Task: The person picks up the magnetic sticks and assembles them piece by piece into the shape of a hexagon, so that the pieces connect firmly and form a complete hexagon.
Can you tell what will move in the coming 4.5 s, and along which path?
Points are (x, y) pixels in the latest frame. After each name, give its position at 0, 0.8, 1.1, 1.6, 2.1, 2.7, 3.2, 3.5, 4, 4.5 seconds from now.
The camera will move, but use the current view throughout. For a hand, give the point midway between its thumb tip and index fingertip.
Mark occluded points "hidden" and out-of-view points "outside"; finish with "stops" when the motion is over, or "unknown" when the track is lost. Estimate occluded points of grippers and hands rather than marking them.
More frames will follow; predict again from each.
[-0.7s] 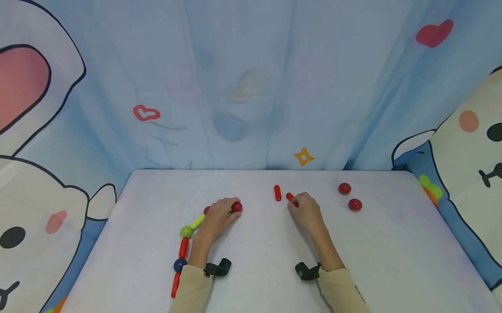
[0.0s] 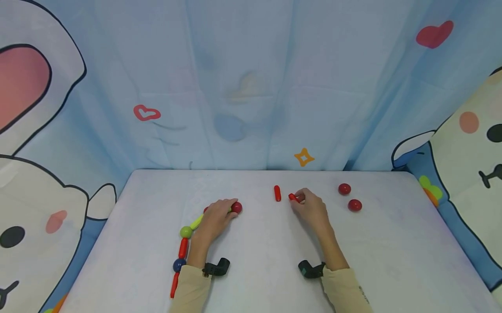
red magnetic stick: (295, 197) (262, 210) (259, 212) (254, 214) (253, 209) (249, 209) (244, 209) stops
right hand: (306, 198) (277, 209) (272, 211) (269, 212) (271, 210) (276, 206) (286, 201) (301, 192) (320, 185) (335, 184)

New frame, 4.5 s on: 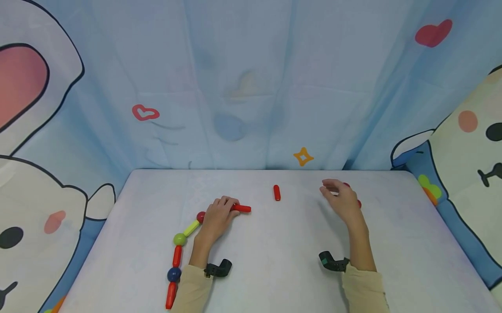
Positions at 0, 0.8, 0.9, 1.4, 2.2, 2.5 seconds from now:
right hand: (334, 184) (340, 186) (341, 186) (347, 188) (360, 199) (360, 200)

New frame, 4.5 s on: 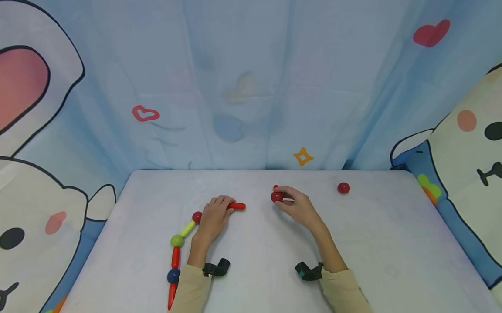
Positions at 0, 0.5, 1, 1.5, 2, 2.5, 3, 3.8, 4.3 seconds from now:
red magnetic ball: (276, 197) (269, 201) (263, 207) (262, 209) (258, 210) (258, 211) (258, 211) (255, 210) (249, 207)
right hand: (289, 196) (282, 201) (276, 205) (274, 206) (272, 207) (271, 207) (272, 206) (272, 206) (277, 201)

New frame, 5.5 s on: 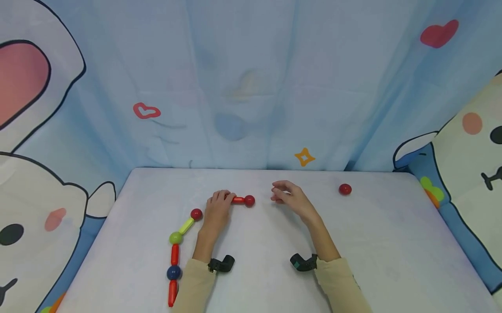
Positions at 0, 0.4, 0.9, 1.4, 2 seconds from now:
left hand: (247, 199) (248, 202) (247, 201) (257, 202) (255, 195)

